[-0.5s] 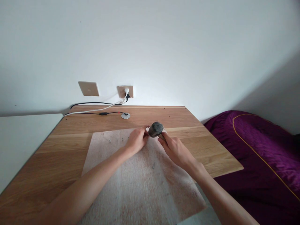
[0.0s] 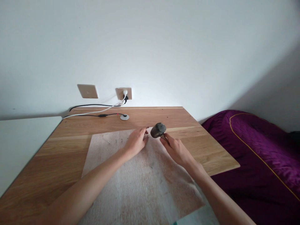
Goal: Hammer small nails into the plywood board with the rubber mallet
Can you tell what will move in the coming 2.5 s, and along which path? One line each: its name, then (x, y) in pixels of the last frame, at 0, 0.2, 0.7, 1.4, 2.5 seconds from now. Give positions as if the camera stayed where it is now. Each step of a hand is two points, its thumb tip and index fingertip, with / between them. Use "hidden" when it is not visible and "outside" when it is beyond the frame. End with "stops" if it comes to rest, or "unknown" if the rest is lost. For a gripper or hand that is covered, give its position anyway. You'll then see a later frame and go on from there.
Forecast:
black rubber mallet: (159, 131) (167, 133) (168, 133) (169, 133) (161, 130)
left hand: (146, 137)/(150, 129) (151, 142)/(157, 141) (155, 167)/(153, 171) (153, 135)/(157, 136) (151, 136)/(157, 128)
right hand: (162, 139)/(160, 141) (168, 139)/(168, 143) (169, 140)/(167, 143) (169, 139)/(168, 143) (165, 137)/(163, 138)

